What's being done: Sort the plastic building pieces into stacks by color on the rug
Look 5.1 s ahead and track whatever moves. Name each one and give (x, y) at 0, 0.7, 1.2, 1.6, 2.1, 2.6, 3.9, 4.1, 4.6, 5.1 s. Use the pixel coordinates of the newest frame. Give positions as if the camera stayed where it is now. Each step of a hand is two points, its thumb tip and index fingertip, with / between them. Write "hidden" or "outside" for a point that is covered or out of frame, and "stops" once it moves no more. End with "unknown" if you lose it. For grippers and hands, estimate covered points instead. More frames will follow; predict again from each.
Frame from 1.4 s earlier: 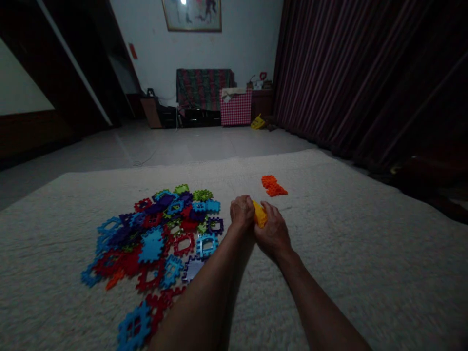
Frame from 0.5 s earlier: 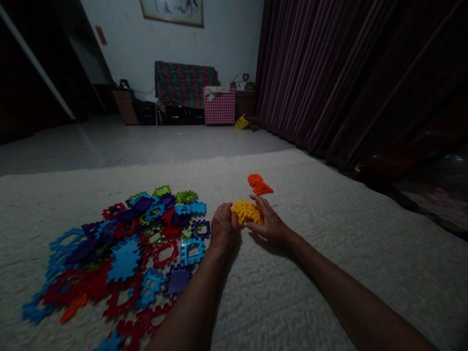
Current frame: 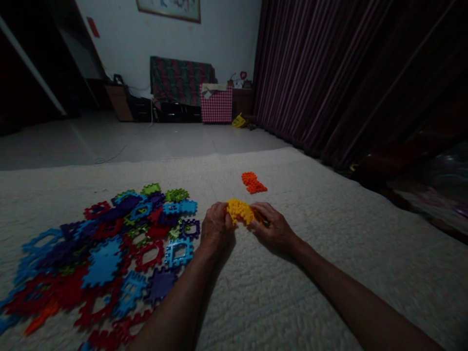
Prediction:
yellow open frame piece: (250, 218) (271, 209) (267, 202) (267, 200) (267, 200) hidden hidden hidden hidden hidden
yellow solid building piece: hidden (249, 220) (249, 220) (249, 220) (250, 217) (267, 196) stops
yellow toothed building piece: hidden hidden hidden hidden hidden (248, 217) (254, 207) (251, 208) (253, 205) (252, 214)
right hand: (253, 221)/(248, 210) (267, 211)/(270, 203) (264, 203)/(266, 201) (258, 205)/(258, 196) (243, 218)/(249, 204) (262, 198)/(269, 191) (259, 200)/(254, 202) (254, 201)/(252, 208) (257, 206)/(252, 205) (247, 217)/(252, 217)

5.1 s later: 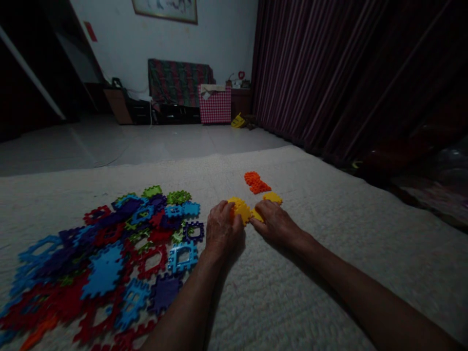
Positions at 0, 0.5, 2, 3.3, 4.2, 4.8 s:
yellow toothed building piece: (257, 214) (273, 195) (273, 197) hidden hidden hidden
yellow toothed building piece: hidden hidden (244, 216) (269, 199) (273, 196) (273, 196)
bunch of yellow building pieces: (240, 210) (241, 210) (235, 207) (239, 208) (237, 208) (240, 222)
left hand: (236, 215)/(236, 204) (235, 215)/(235, 203) (226, 211)/(232, 205) (231, 213)/(235, 208) stops
right hand: (252, 218)/(257, 218) (270, 199)/(268, 190) (242, 223)/(238, 213) (267, 205)/(266, 197) (241, 221)/(239, 201) (248, 227)/(241, 208)

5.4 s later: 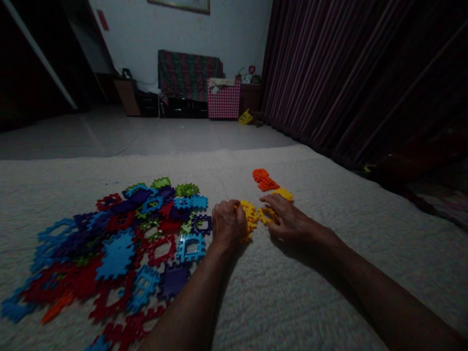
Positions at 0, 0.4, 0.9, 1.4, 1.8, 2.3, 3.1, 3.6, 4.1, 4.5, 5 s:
yellow cutout building piece: (266, 216) (265, 216) (286, 192) (281, 193) (281, 194) (281, 194) (281, 194) (281, 194) (281, 194) hidden hidden
yellow window piece: hidden hidden hidden hidden hidden (252, 212) (267, 221) (270, 221) (295, 201) (292, 201) (290, 202)
right hand: (271, 222)/(259, 202) (262, 219)/(266, 215) (283, 193)/(284, 188) (278, 201)/(283, 186) (268, 203)/(265, 186) (256, 218)/(248, 204) (264, 226)/(266, 210) (268, 231)/(268, 212) (289, 205)/(298, 191) (288, 207)/(296, 192) (286, 207)/(295, 191)

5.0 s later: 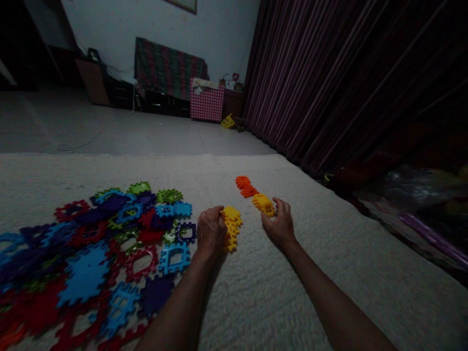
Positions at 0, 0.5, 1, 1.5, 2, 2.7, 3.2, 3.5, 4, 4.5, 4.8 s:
yellow solid building piece: (231, 213) (235, 215) (242, 219) (245, 221) (269, 208) (266, 206) (267, 209) (268, 208) (264, 194) stops
bunch of yellow building pieces: (232, 228) (233, 233) (234, 237) stops
left hand: (218, 215)/(223, 209) (224, 220)/(231, 209) (228, 222)/(235, 210) (227, 219)/(234, 210) (228, 219)/(233, 212) (226, 218)/(232, 210) (226, 218)/(232, 211) (226, 219)/(232, 212) (226, 218)/(232, 212) (220, 217)/(226, 207) (213, 215)/(220, 203)
right hand: (265, 213)/(272, 198) (239, 226)/(237, 213) (241, 224)/(242, 221) (243, 225)/(244, 216) (268, 214)/(276, 201) (260, 220)/(259, 207) (260, 213)/(272, 198) (264, 213)/(271, 202) (259, 197)/(265, 191) (255, 221)/(251, 211) (240, 230)/(239, 219)

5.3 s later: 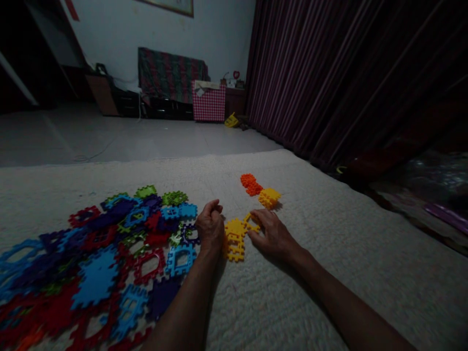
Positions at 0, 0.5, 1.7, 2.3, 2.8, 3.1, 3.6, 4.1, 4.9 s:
yellow open frame piece: (252, 222) (281, 202) (262, 222) stops
right hand: (252, 230)/(249, 216) (275, 205)/(288, 193) unknown

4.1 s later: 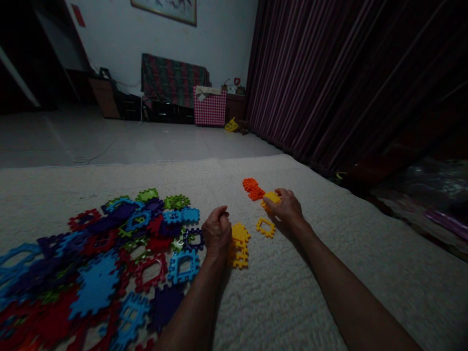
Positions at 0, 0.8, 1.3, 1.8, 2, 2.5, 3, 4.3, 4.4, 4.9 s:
yellow open frame piece: (265, 227) (265, 227) (265, 227) (265, 227) (265, 227) (266, 224) (285, 206) (282, 209) stops
left hand: (223, 216)/(228, 208) (223, 216)/(228, 208) (223, 216)/(228, 208) (223, 216)/(227, 208) (223, 215)/(227, 208) (224, 216)/(227, 208) (225, 217)/(228, 209) (218, 217)/(221, 206) (217, 216)/(218, 205) (231, 223)/(238, 216)
right hand: (266, 198)/(274, 193) (270, 202)/(275, 192) (275, 195)/(280, 188) (274, 197)/(279, 190) (277, 204)/(276, 203) (264, 227)/(262, 212) (279, 207)/(287, 197) (243, 249)/(238, 228) (235, 270)/(230, 231) (248, 248)/(238, 232)

